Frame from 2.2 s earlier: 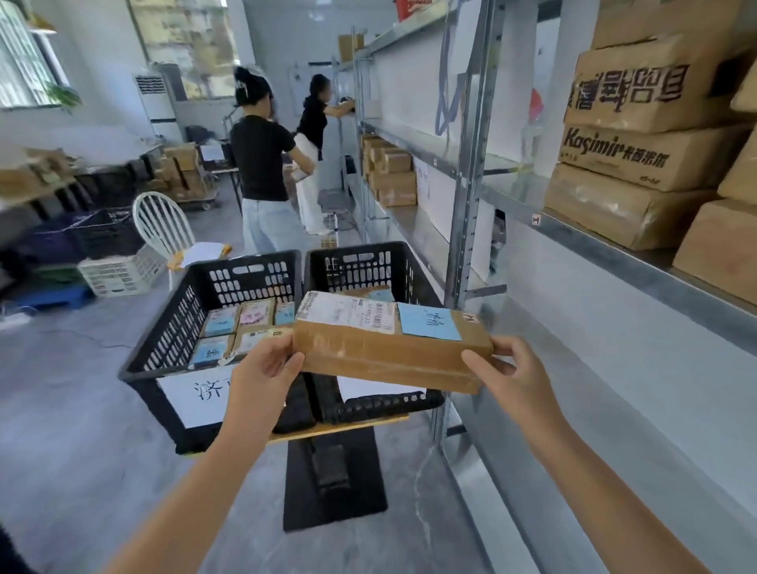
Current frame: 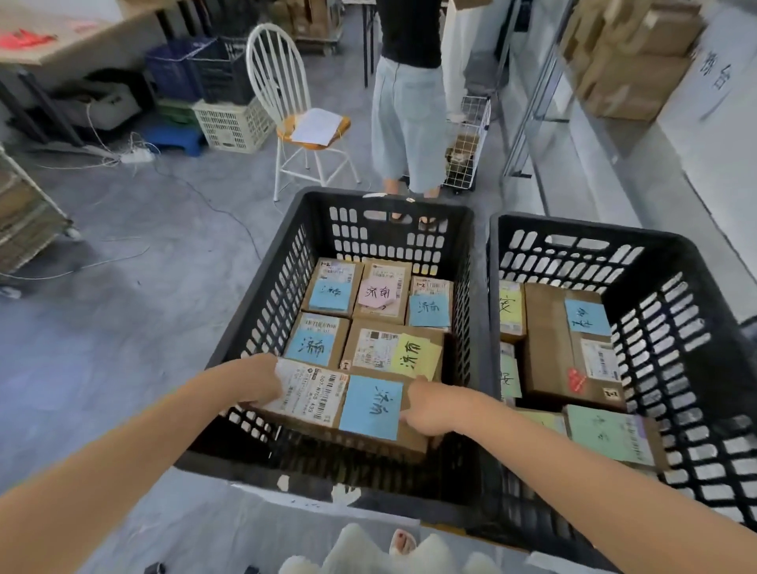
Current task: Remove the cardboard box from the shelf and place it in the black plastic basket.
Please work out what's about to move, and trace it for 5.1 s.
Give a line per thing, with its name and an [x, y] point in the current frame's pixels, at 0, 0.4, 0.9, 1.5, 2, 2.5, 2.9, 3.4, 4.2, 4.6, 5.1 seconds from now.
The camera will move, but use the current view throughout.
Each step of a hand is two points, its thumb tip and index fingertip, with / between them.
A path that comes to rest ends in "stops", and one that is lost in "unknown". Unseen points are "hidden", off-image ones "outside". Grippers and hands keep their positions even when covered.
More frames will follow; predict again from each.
long cardboard box with blue note: [343, 405] [357, 412] [364, 415] [358, 409] stops
left hand: [269, 387]/[270, 377] [302, 400]/[296, 385] [315, 380]/[324, 374] [634, 447]/[681, 382] unknown
right hand: [407, 403]/[411, 394] [411, 405]/[430, 377] [417, 400]/[441, 366] outside unknown

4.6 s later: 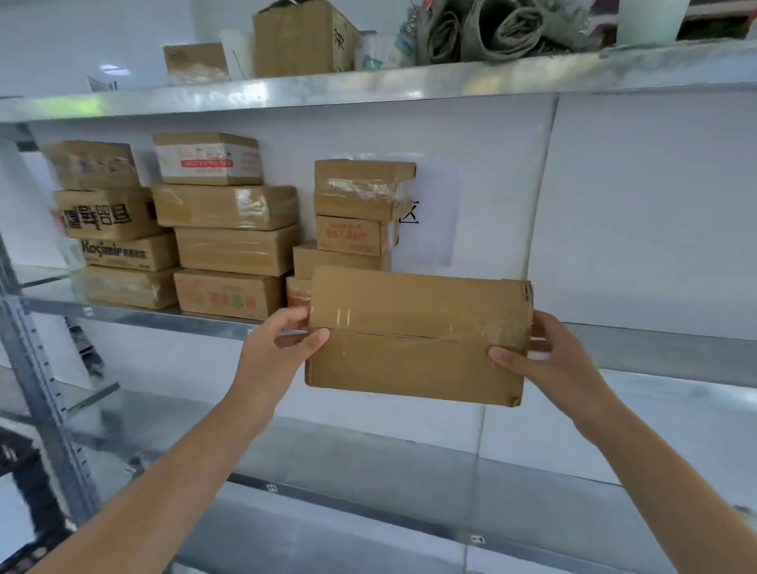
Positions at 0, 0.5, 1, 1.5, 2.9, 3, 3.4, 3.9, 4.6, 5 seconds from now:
large cardboard box with blue note: [419, 336] [147, 405] outside outside outside outside outside outside outside outside
left hand: [325, 328]/[318, 311] [10, 456]/[1, 445] outside outside outside outside outside outside outside outside
right hand: [488, 349]/[509, 315] [279, 336]/[278, 362] [22, 477]/[26, 453] outside outside outside outside outside outside outside

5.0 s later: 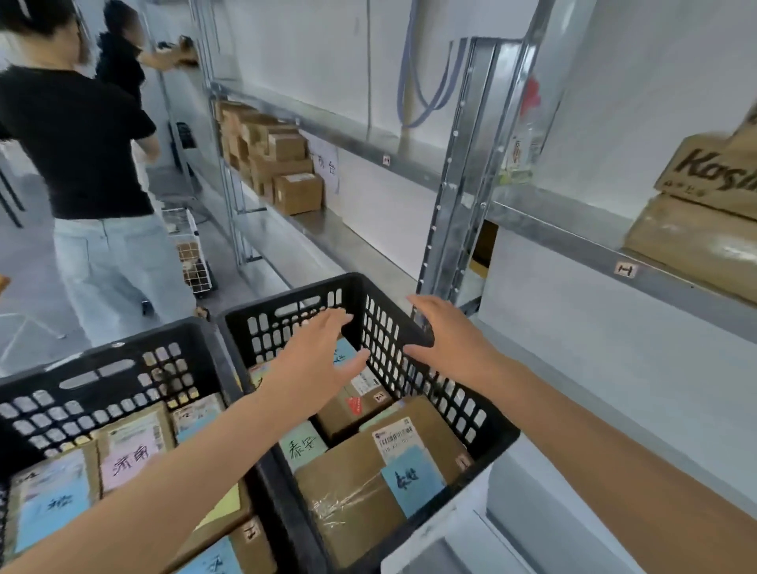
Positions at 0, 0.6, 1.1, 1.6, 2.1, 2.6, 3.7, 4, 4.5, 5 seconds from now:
small taped cardboard box with blue note: hidden hidden hidden hidden hidden outside outside outside outside [493, 406]
left hand: [367, 346]/[353, 307] outside/[726, 308] unknown
right hand: [402, 347]/[405, 291] outside unknown

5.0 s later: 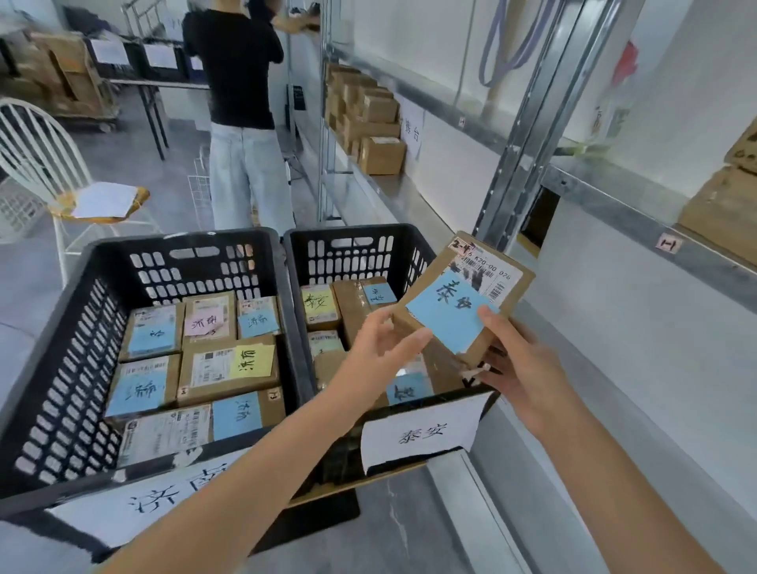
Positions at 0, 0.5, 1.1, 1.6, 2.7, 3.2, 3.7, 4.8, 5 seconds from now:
small taped cardboard box with blue note: [464, 298] [398, 269] [342, 274] [323, 286] [322, 293] stops
left hand: [428, 332]/[407, 307] [345, 293]/[348, 281] [354, 282]/[333, 265] [344, 281]/[329, 264] [513, 290]/[529, 240] outside unknown
right hand: [479, 313]/[476, 302] [414, 259]/[409, 265] [351, 263]/[355, 275] [335, 278]/[352, 285] [542, 294]/[566, 257] outside unknown

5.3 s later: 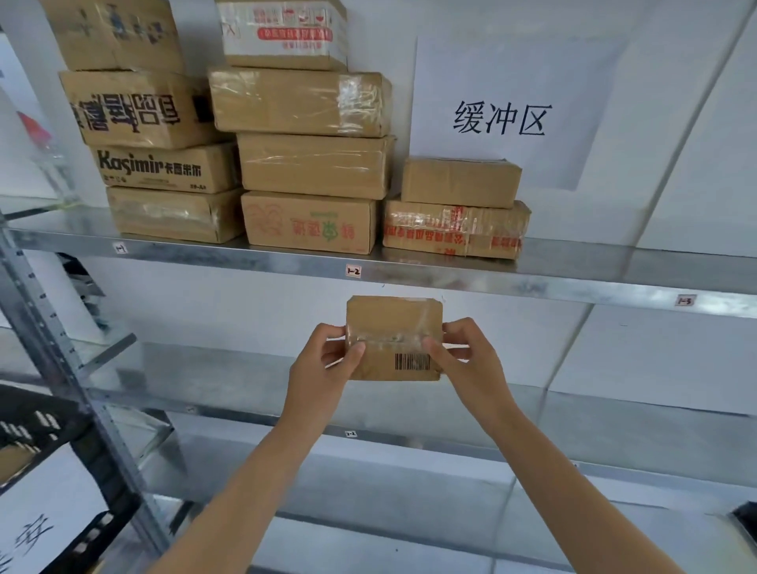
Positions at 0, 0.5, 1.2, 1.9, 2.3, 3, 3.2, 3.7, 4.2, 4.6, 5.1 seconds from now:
small cardboard box with pink note: [394, 338] [395, 327] [359, 361] [6, 340] outside outside outside outside outside stops
left hand: [362, 344]/[352, 340] [345, 349]/[353, 341] [335, 376]/[304, 357] outside outside outside outside outside outside outside [203, 279]/[184, 235]
right hand: [425, 336]/[438, 337] [437, 327]/[445, 337] [387, 372]/[384, 343] [7, 347]/[98, 292] outside outside outside outside outside outside [208, 272]/[211, 226]

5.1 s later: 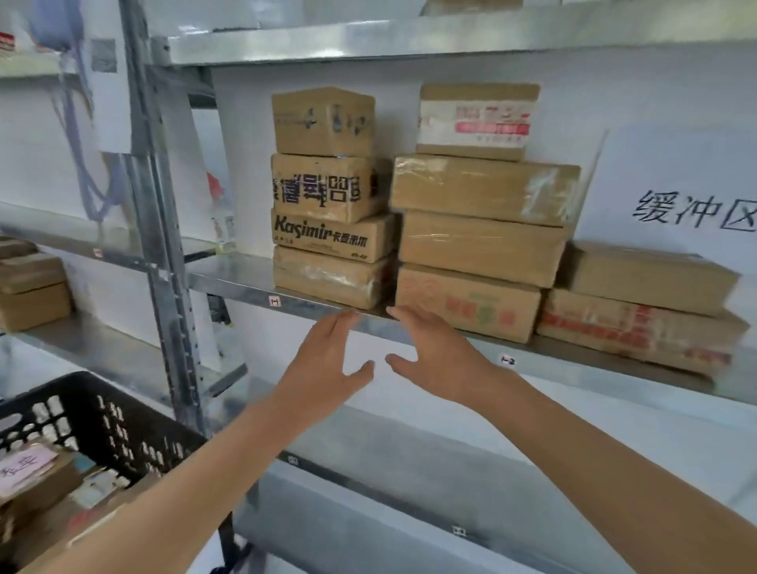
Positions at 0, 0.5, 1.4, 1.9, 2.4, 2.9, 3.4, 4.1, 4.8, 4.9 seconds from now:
flat cardboard box with yellow note: [648, 277] [648, 277] [689, 273] [740, 336] [670, 397] [637, 386] [587, 397] [284, 386] [97, 434] [100, 430]
left hand: [374, 356]/[359, 308] [592, 333]/[576, 275] [664, 280]/[631, 253] [674, 337]/[661, 332] [596, 399]/[596, 394] [546, 367]/[562, 370] [534, 405]/[511, 411] [234, 452]/[217, 428] outside outside
right hand: [383, 351]/[385, 302] [655, 335]/[658, 299] outside outside outside [750, 438]/[755, 416] [683, 418]/[676, 389] [294, 407]/[293, 396] [103, 434]/[107, 432] [107, 429]/[113, 424]

